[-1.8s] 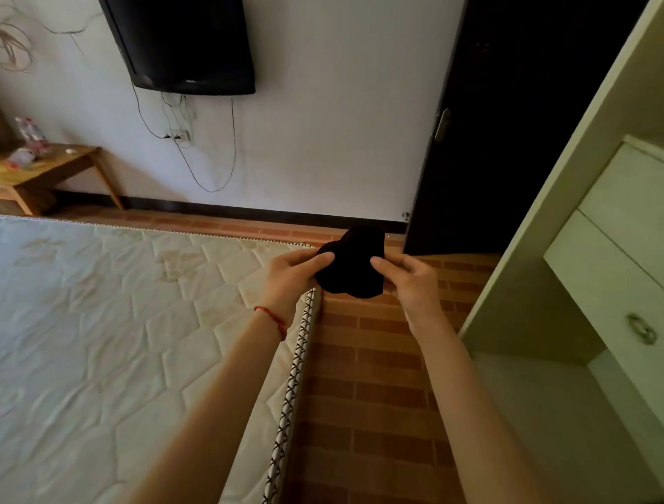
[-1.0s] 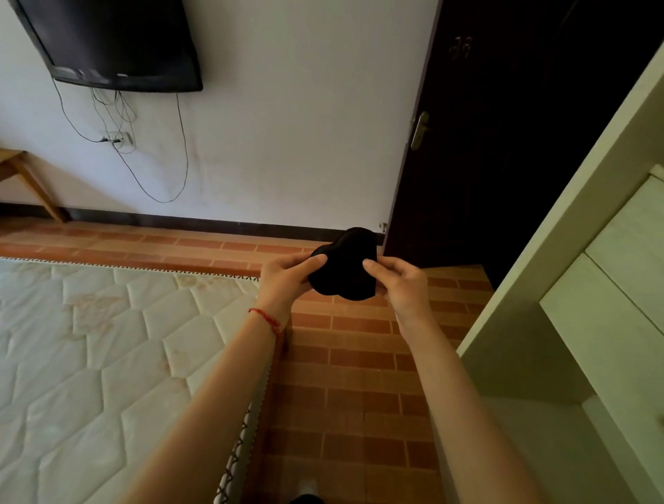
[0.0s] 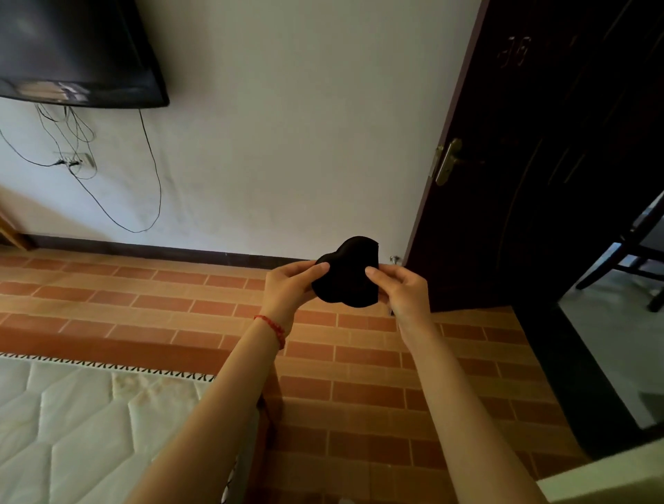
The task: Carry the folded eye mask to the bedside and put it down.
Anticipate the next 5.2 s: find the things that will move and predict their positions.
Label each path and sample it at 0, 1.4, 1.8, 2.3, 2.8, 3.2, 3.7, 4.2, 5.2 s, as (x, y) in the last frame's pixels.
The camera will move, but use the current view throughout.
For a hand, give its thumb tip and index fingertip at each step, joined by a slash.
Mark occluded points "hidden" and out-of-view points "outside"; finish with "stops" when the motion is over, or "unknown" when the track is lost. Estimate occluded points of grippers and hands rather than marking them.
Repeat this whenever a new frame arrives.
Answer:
black folded eye mask: (348, 272) (295, 145) (263, 122) (205, 127) (129, 118) (72, 126) outside outside outside
left hand: (327, 264)/(326, 262) (284, 140)/(283, 143) (252, 118)/(252, 119) (195, 126)/(195, 126) (117, 116)/(116, 117) (59, 123)/(59, 127) outside outside outside
right hand: (367, 269)/(367, 265) (304, 142)/(305, 143) (271, 119)/(271, 121) (212, 123)/(211, 126) (136, 113)/(135, 116) (78, 119)/(78, 123) outside outside outside

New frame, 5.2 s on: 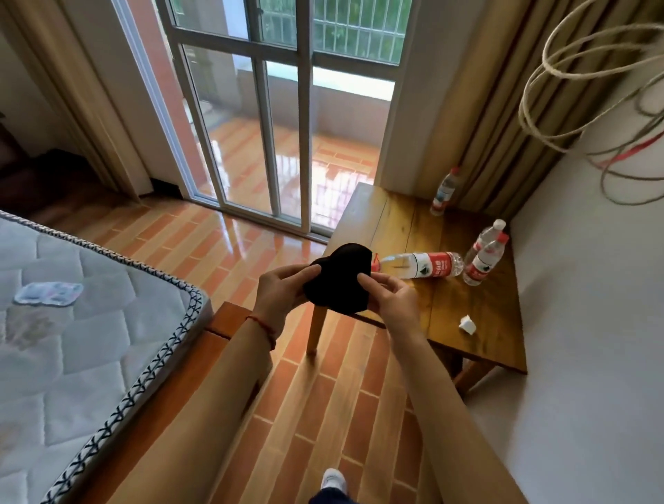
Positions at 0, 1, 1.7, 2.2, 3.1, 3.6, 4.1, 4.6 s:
black folded eye mask: (339, 280) (241, 152) (195, 127) (195, 83) (150, 82) (87, 86) (29, 104) outside
left hand: (317, 268)/(319, 266) (225, 147)/(227, 146) (180, 125)/(182, 126) (181, 84)/(181, 84) (138, 85)/(138, 84) (75, 88)/(73, 87) (19, 109)/(17, 110) outside
right hand: (360, 275)/(362, 271) (253, 146)/(255, 150) (205, 120)/(206, 124) (202, 78)/(203, 79) (157, 77)/(158, 75) (94, 81)/(95, 83) (34, 100)/(38, 96) outside/(0, 127)

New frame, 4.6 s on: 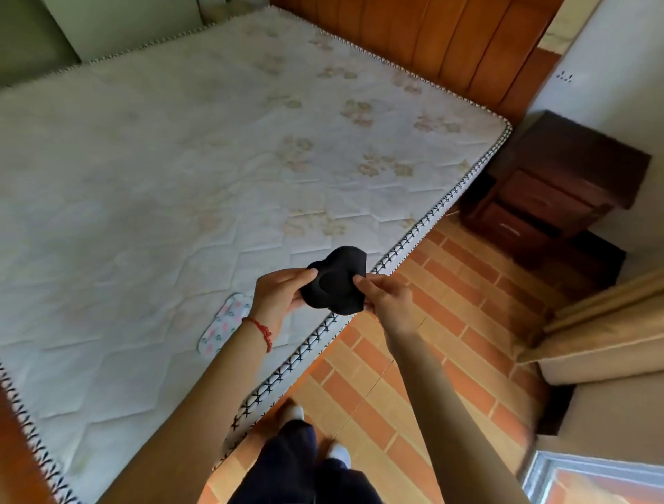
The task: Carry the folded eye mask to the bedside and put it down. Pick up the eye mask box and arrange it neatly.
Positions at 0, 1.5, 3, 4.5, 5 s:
black folded eye mask: (335, 282) (293, 274) (290, 279) stops
left hand: (316, 271)/(317, 269) (280, 266)/(279, 266) (270, 278)/(264, 278) (210, 346)/(209, 352) (200, 338)/(199, 339)
right hand: (354, 280)/(354, 284) (302, 269)/(302, 269) (294, 280)/(295, 281) (241, 299)/(242, 297) (239, 291)/(242, 293)

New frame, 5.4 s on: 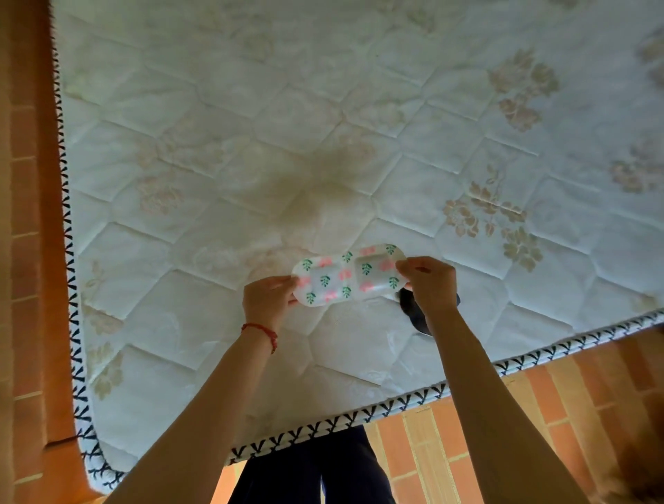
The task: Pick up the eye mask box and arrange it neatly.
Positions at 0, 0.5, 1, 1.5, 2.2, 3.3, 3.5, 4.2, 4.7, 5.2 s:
white floral-patterned eye mask: (349, 275) (472, 246) outside hidden hidden hidden hidden hidden hidden hidden
left hand: (300, 281)/(299, 277) (385, 232)/(385, 232) (573, 147)/(557, 143) unknown
right hand: (396, 262)/(397, 264) (535, 243)/(536, 245) outside unknown

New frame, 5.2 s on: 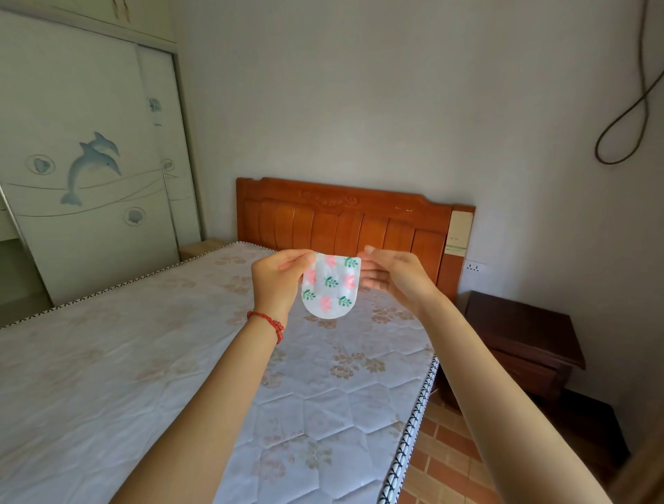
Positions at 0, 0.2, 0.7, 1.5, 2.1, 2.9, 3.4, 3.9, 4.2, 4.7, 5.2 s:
white floral-patterned eye mask: (331, 285) (334, 287) (338, 291) (348, 309) (335, 282) (309, 309) (285, 359) (281, 430) (282, 460) outside outside
left hand: (310, 255)/(310, 249) (313, 257)/(312, 250) (314, 263)/(315, 255) (336, 287)/(335, 285) (319, 267)/(314, 260) (290, 308)/(288, 303) (267, 357)/(265, 355) (265, 430)/(264, 431) (266, 457)/(265, 456) outside outside
right hand: (361, 251)/(354, 259) (355, 257)/(350, 260) (353, 266)/(353, 267) (347, 277)/(347, 277) (349, 291)/(349, 292) (332, 304)/(331, 309) (306, 354)/(305, 358) (300, 425)/(300, 427) (298, 455)/(300, 454) outside outside

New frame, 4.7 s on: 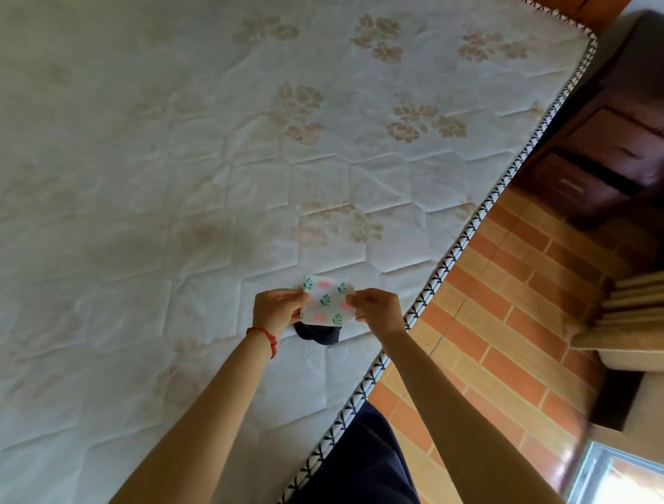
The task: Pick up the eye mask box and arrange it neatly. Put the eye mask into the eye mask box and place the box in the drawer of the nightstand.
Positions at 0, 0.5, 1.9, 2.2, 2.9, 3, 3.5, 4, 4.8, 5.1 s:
black folded eye mask: (320, 331) (320, 331) (324, 320) (326, 321) (375, 332) (390, 334) (527, 341) outside outside outside
white floral-patterned eye mask: (327, 300) (320, 317) (318, 321) (321, 321) (367, 332) (382, 334) (513, 339) (655, 324) outside outside
left hand: (310, 298)/(308, 294) (312, 314)/(308, 314) (303, 323)/(303, 322) (306, 323)/(304, 321) (353, 331)/(347, 327) (368, 331)/(362, 327) (497, 335)/(485, 328) (635, 315)/(623, 309) outside outside
right hand: (348, 300)/(348, 301) (336, 316)/(338, 317) (334, 318)/(339, 312) (336, 320)/(340, 314) (385, 336)/(389, 329) (400, 338)/(404, 332) (538, 347)/(536, 339) outside outside outside

